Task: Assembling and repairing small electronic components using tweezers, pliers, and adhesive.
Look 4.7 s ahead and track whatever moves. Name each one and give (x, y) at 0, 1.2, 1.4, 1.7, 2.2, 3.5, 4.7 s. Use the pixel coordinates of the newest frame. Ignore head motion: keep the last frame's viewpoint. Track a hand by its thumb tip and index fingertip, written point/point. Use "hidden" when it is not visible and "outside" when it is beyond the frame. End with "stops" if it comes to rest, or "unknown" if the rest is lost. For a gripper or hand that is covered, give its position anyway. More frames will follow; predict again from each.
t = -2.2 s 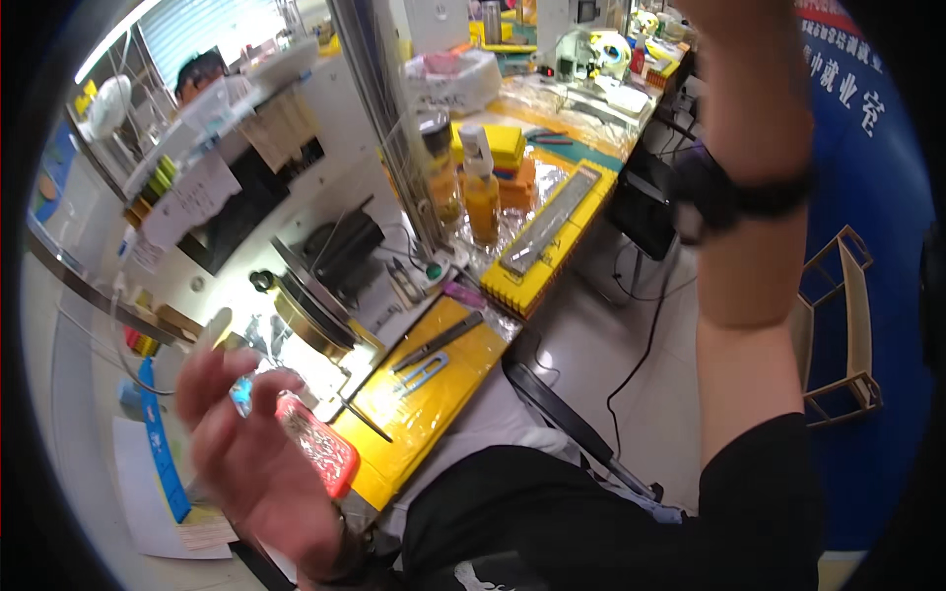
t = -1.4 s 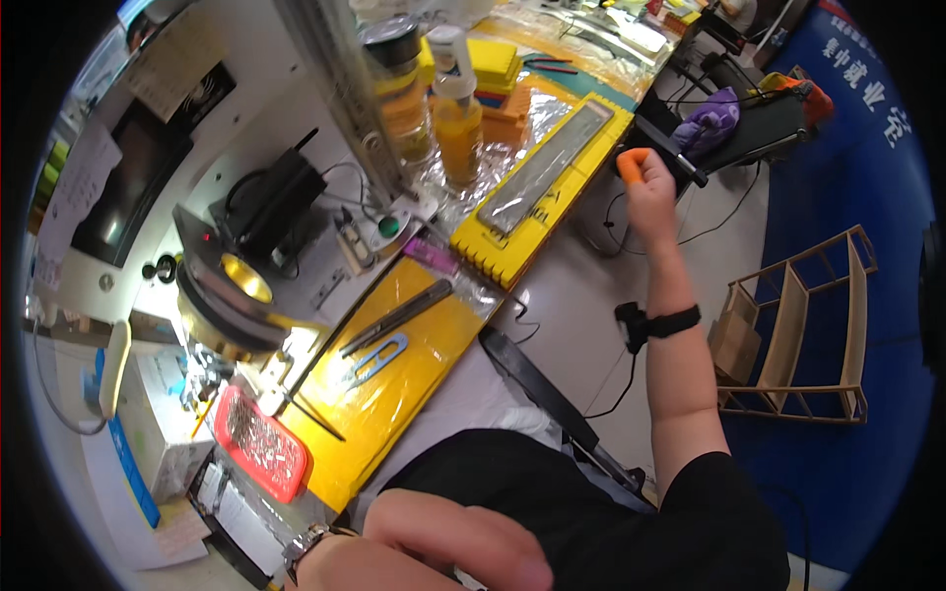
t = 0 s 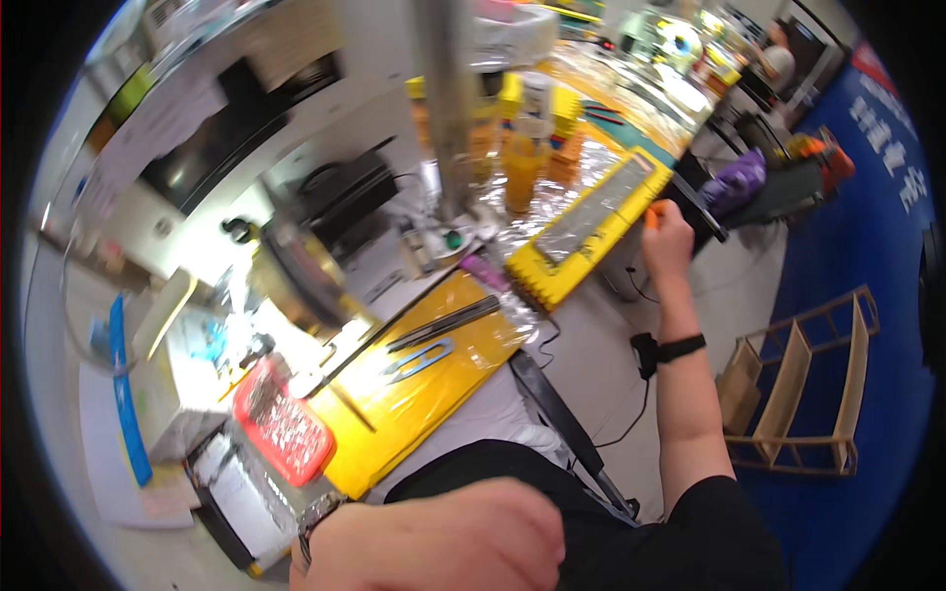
small metal hook: hidden hidden hidden hidden hidden (260, 428) (250, 332)
left hand: outside outside (272, 544)/(246, 500) (255, 426)/(257, 424) (194, 361)/(195, 375) (254, 432)/(250, 430) (232, 340)/(226, 338)
right hand: (653, 211)/(655, 209) (266, 324)/(268, 327) (266, 326)/(271, 331) (321, 515)/(313, 510) (344, 488)/(335, 470) (286, 440)/(286, 426) (262, 335)/(269, 343)

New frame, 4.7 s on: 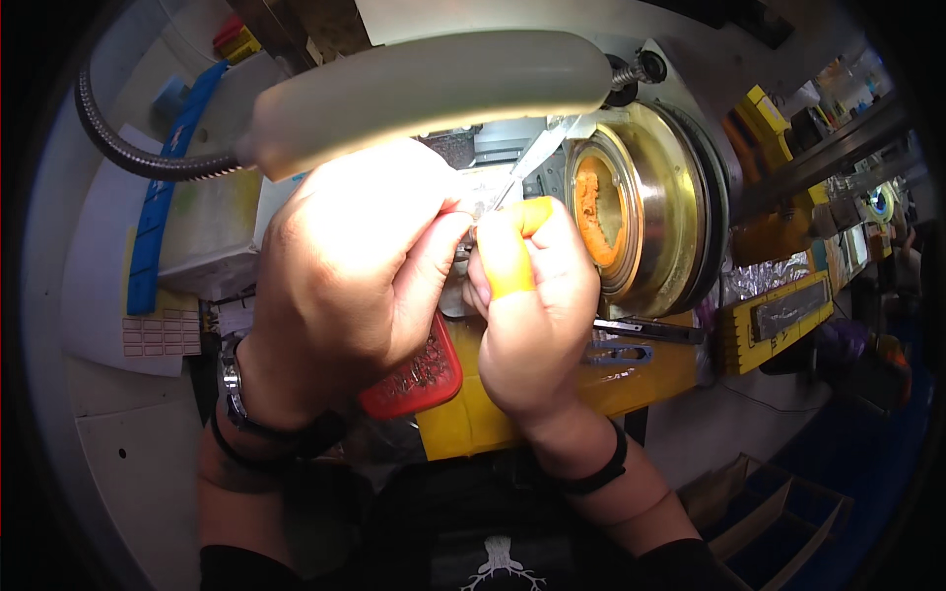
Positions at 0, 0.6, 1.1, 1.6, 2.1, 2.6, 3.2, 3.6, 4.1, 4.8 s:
left hand: (439, 211)/(437, 205) (399, 247)/(444, 209) (399, 265)/(444, 214) (411, 277)/(444, 189) (380, 173)/(445, 128) (420, 191)/(462, 150) (341, 198)/(344, 217) (331, 235)/(339, 249) (287, 274)/(286, 289) (466, 417)/(463, 381)
right hand: (482, 228)/(488, 245) (476, 220)/(478, 223) (482, 216)/(472, 216) (482, 216)/(477, 211) (483, 217)/(477, 223) (497, 225)/(488, 219) (704, 359)/(717, 345) (827, 258)/(835, 248) (811, 217)/(817, 206) (689, 376)/(690, 382)

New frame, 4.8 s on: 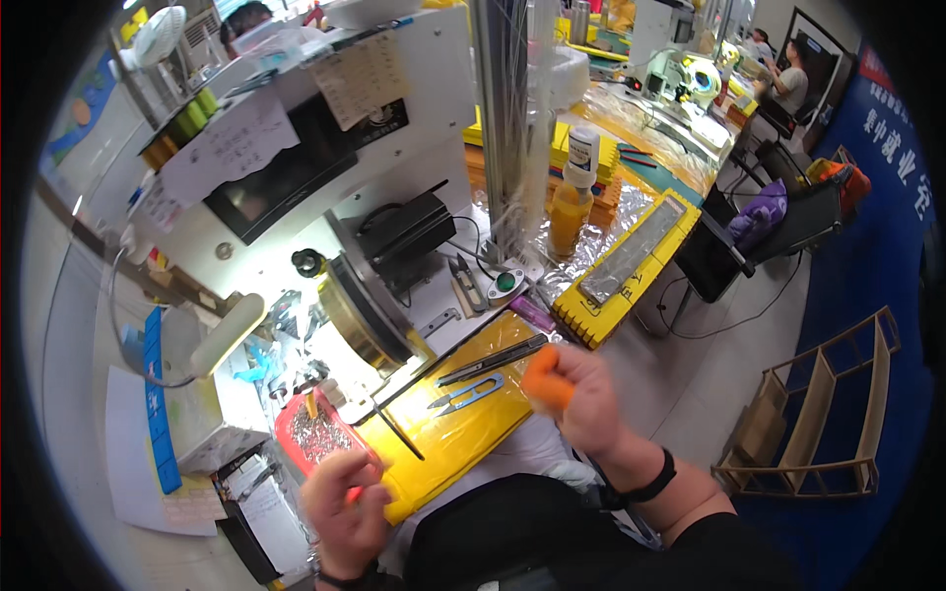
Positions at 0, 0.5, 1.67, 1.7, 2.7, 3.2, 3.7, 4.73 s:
left hand: (379, 480)/(363, 457) (487, 490)/(487, 488) (379, 473)/(377, 484) (374, 473)/(372, 484) (220, 439)/(220, 442) (335, 392)/(307, 358) (292, 395)/(286, 397) (278, 403)/(285, 409)
right hand: (526, 381)/(529, 384) (514, 532)/(503, 516) (444, 451)/(444, 440) (451, 436)/(453, 426) (396, 299)/(396, 306) (397, 311)/(397, 309) (404, 296)/(405, 295) (537, 211)/(542, 212)

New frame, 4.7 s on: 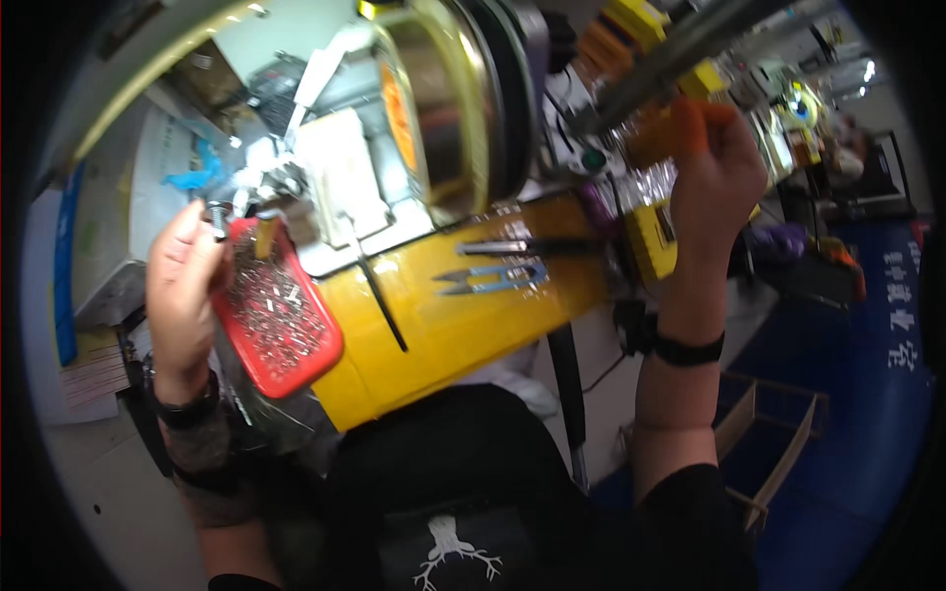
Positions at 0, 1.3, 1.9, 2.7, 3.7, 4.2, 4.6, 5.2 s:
thin black applicator tool: (380, 298) (380, 298) (380, 298) hidden hidden (393, 309) (430, 269) (412, 267)
left hand: (217, 230)/(225, 241) (208, 236)/(200, 268) (251, 183)/(277, 161) (318, 323)/(270, 319) (255, 141)/(262, 126) (309, 314)/(279, 308) (315, 320)/(302, 312) (323, 314)/(311, 312)
right hand: (675, 111)/(676, 115) (744, 226)/(726, 212) (430, 398)/(421, 369) (322, 180)/(318, 199) (360, 275)/(350, 234) (408, 317)/(384, 298) (409, 263)/(403, 244) (395, 268)/(385, 247)

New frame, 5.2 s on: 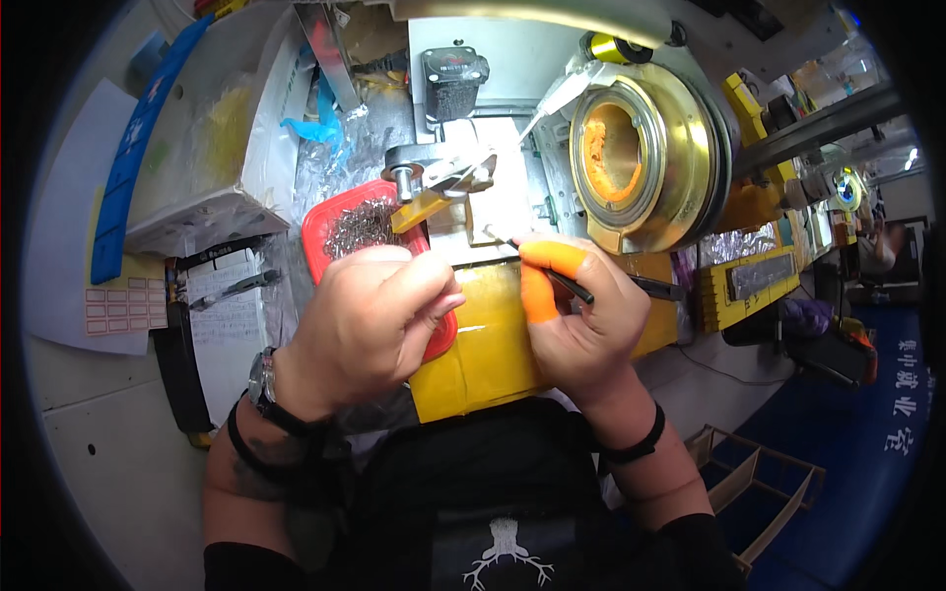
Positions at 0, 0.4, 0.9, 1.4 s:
thin black applicator tool: (550, 273) (616, 286) (595, 288) (503, 305)
right hand: (525, 271)/(529, 250) (580, 295)/(603, 271) (555, 306)/(567, 277) (615, 306)/(616, 276)

